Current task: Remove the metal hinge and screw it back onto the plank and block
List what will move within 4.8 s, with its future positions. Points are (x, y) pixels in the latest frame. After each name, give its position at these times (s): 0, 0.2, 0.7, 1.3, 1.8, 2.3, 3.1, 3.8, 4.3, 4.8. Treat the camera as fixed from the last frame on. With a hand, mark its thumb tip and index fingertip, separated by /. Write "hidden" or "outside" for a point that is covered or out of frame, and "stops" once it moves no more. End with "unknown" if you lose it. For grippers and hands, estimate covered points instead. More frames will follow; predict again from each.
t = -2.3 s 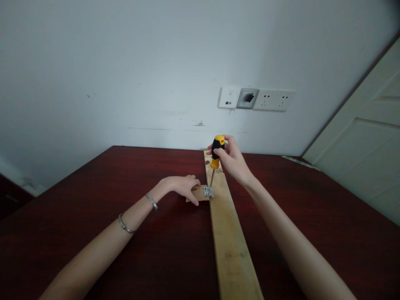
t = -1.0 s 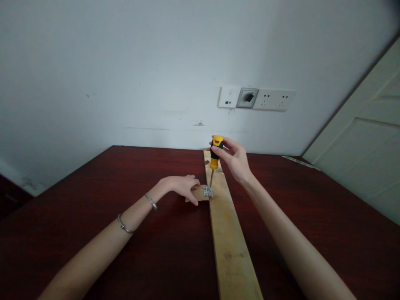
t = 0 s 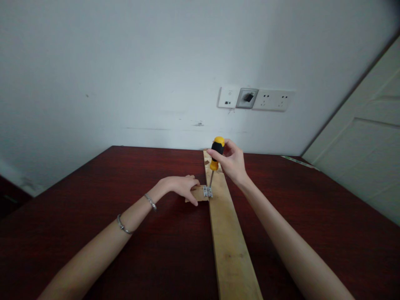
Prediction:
right hand: (207, 150)/(216, 149) (208, 150)/(213, 140) (216, 147)/(216, 139) (211, 149)/(222, 144) (213, 151)/(219, 140) (216, 152)/(217, 142) (211, 151)/(214, 139) (214, 153)/(213, 138) (211, 148)/(219, 139) (211, 148)/(215, 145)

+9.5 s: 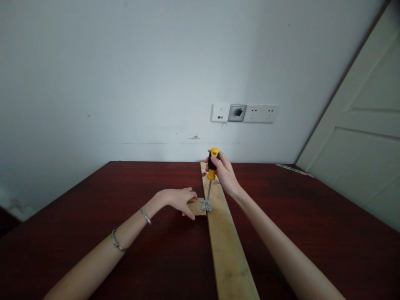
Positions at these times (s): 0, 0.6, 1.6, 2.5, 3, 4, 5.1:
right hand: (211, 156)/(209, 156) (206, 160)/(209, 159) (204, 164)/(206, 161) (209, 160)/(206, 158) (206, 161)/(213, 160) (205, 164)/(207, 154) (207, 166)/(211, 150)

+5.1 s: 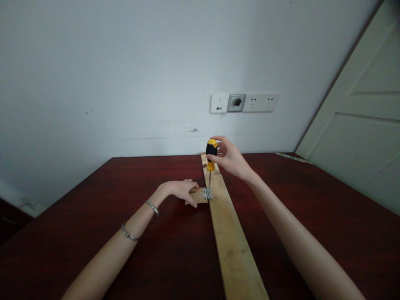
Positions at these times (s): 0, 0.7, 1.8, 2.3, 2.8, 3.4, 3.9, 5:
right hand: (207, 157)/(210, 141) (204, 152)/(215, 145) (204, 154)/(212, 151) (210, 150)/(208, 148) (203, 155)/(211, 151) (203, 154)/(210, 147) (208, 151)/(209, 153) (204, 156)/(214, 149)

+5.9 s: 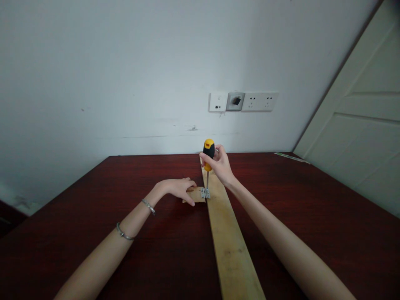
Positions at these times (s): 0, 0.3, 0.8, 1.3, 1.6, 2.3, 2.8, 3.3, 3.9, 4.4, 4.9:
right hand: (201, 155)/(211, 152) (206, 153)/(206, 153) (206, 151)/(212, 149) (209, 149)/(208, 151) (205, 151)/(213, 150) (203, 154)/(214, 149) (204, 154)/(204, 156) (203, 155)/(212, 152) (203, 154)/(206, 154) stops

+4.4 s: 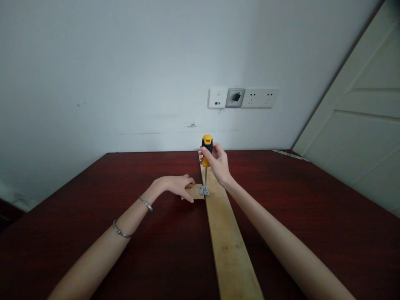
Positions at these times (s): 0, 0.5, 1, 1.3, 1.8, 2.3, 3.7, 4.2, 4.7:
yellow and black screwdriver: (206, 160) (209, 161) (209, 159) (208, 160) (207, 159) (207, 159) (212, 153) (225, 148) (226, 148)
left hand: (193, 204)/(194, 188) (194, 204)/(194, 187) (194, 204)/(194, 188) (194, 203)/(194, 187) (194, 204)/(194, 187) (194, 204)/(194, 187) (194, 206)/(195, 187) (203, 184)/(202, 182) (206, 188)/(205, 187)
right hand: (202, 148)/(205, 148) (203, 148)/(210, 146) (211, 142)/(205, 151) (203, 148)/(211, 143) (210, 143)/(203, 152) (202, 148)/(206, 147) (207, 144)/(212, 143) (219, 135)/(222, 136) (221, 135)/(223, 136)

